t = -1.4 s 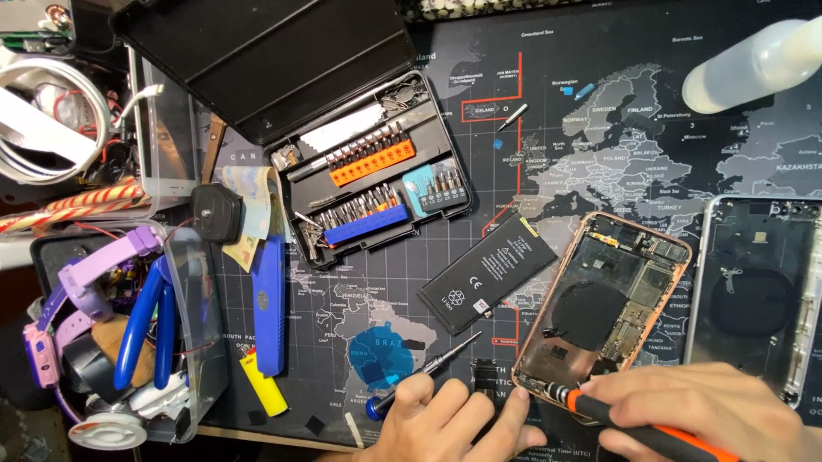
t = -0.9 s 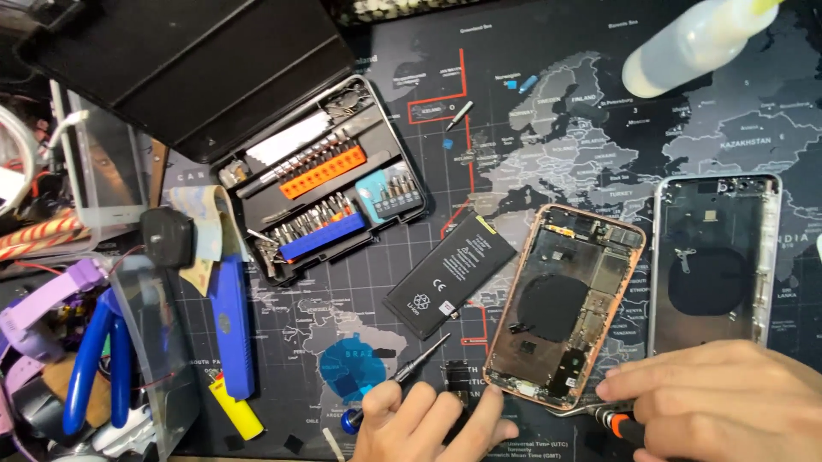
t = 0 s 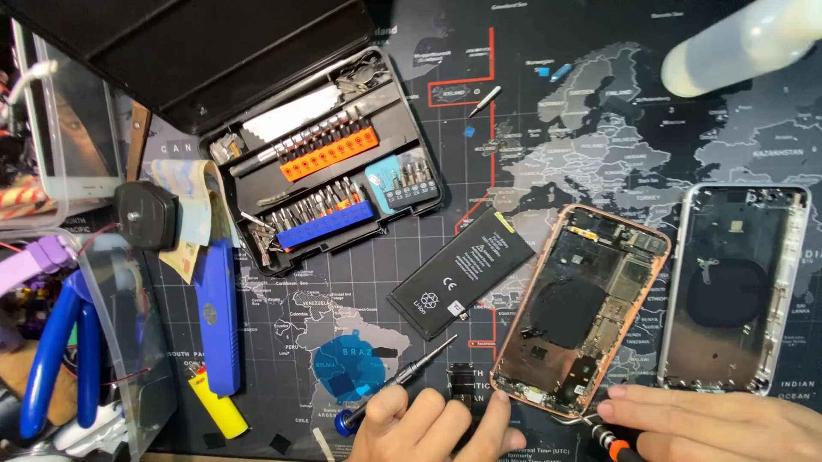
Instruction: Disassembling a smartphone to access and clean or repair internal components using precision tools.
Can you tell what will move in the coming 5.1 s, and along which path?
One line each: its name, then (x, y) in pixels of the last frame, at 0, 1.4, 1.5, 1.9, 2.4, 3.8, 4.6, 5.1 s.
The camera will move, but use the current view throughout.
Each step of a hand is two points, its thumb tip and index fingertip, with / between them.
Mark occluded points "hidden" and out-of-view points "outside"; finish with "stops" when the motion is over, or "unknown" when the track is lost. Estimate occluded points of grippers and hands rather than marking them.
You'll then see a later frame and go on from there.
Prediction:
orange and black screwdriver: (623, 452) (623, 452) (623, 452) (623, 452) outside (653, 459) outside (658, 378)
left hand: (520, 433)/(502, 404) (526, 430)/(501, 403) (527, 435)/(502, 401) (526, 442)/(493, 406) (524, 442)/(493, 406) (532, 450)/(496, 407) outside/(536, 456) outside

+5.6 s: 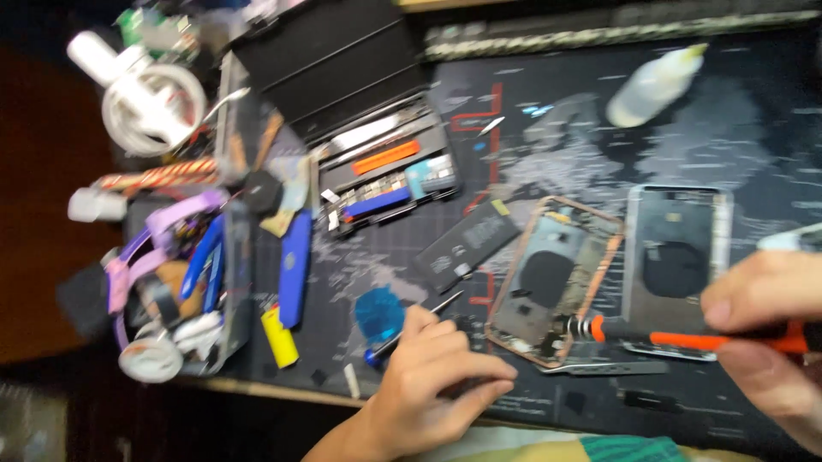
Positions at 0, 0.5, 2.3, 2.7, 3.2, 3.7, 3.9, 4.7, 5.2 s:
orange and black screwdriver: (681, 339) outside hidden hidden hidden hidden hidden hidden hidden
opened rose-gold phone body: (555, 282) (559, 250) (551, 287) (544, 288) (551, 303) (547, 308) (546, 306) (546, 304) (550, 301)
curved metal tweezers: (611, 368) (611, 368) (611, 368) (583, 386) (611, 355) (634, 363) (629, 364) (620, 370) (565, 382)
left hand: (514, 381)/(512, 374) (630, 297)/(618, 317) (525, 350)/(516, 362) (542, 354)/(524, 371) (549, 379)/(535, 386) (541, 378)/(534, 386) (552, 378)/(546, 366) (539, 378)/(519, 382) (517, 366)/(502, 358)
right hand: (733, 348)/(718, 318) outside (715, 391)/(733, 428) (613, 427)/(608, 392) (620, 413)/(606, 346) (611, 448)/(609, 365) (611, 437)/(608, 371) (611, 401)/(608, 372) (575, 404)/(582, 375)

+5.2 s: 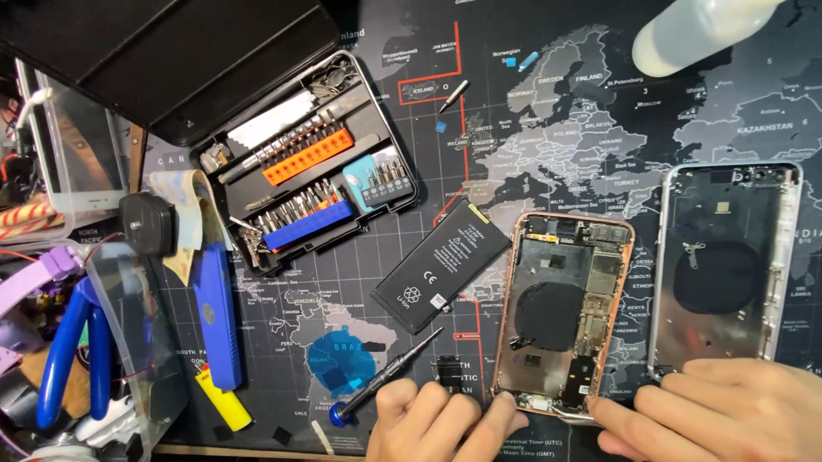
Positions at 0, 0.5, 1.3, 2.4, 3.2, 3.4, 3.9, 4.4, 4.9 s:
opened rose-gold phone body: (564, 316) (563, 317) (568, 320) (571, 328) (570, 335) (569, 337) (571, 353) (571, 360) (575, 362)
curved metal tweezers: (588, 417) (578, 422) (615, 440) (582, 461) stops
left hand: (529, 413)/(509, 402) (527, 411)/(508, 401) (532, 416)/(506, 406) (540, 447)/(513, 444) (546, 447)/(539, 422) (544, 450)/(538, 421) (532, 461)/(540, 431) (525, 459)/(532, 428) outside/(521, 440)
right hand: (602, 440)/(607, 401) (600, 452)/(598, 406) outside/(592, 426) outside outside outside outside outside outside

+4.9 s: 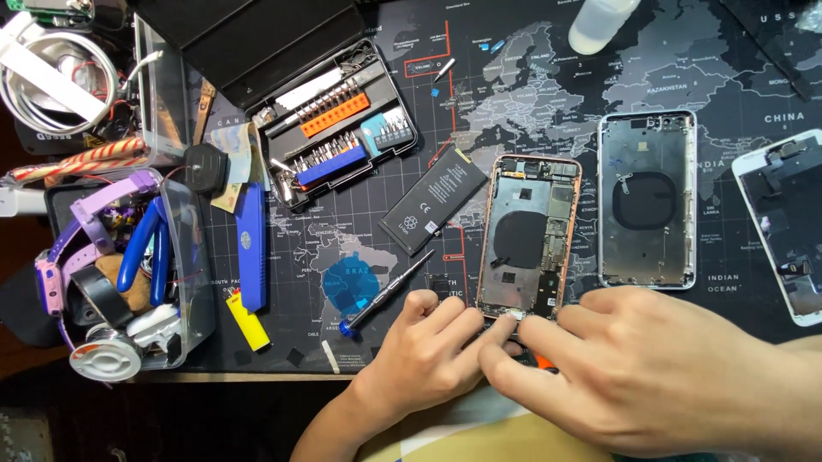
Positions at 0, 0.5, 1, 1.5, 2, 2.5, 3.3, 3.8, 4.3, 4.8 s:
orange and black screwdriver: (545, 361) (544, 355) (543, 351) (541, 347) (549, 354) (546, 347) (528, 343) (567, 333) (571, 309) (570, 300)
left hand: (504, 343)/(494, 329) (492, 342)/(490, 335) (500, 343)/(497, 329) (494, 343)/(501, 326) (498, 343)/(504, 325) (512, 341)/(511, 317) (512, 339)/(502, 334) (515, 349)/(495, 340) stops
right hand: (534, 376)/(511, 348) (513, 393)/(514, 349) (524, 394)/(507, 344) (525, 386)/(512, 346) (551, 403)/(518, 359) (549, 363)/(525, 347) (571, 364)/(528, 342) (601, 331)/(566, 319) (604, 306)/(572, 294) (597, 299)/(566, 289)

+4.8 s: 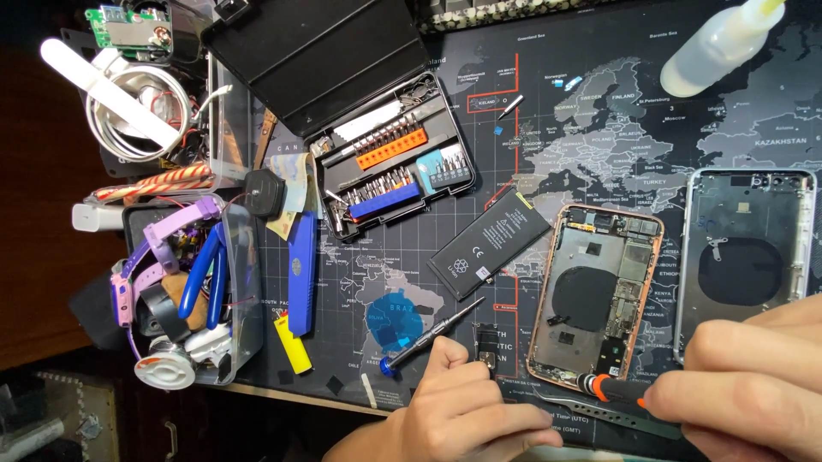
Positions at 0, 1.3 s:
right hand: (671, 397)/(633, 379) (688, 403)/(632, 371)

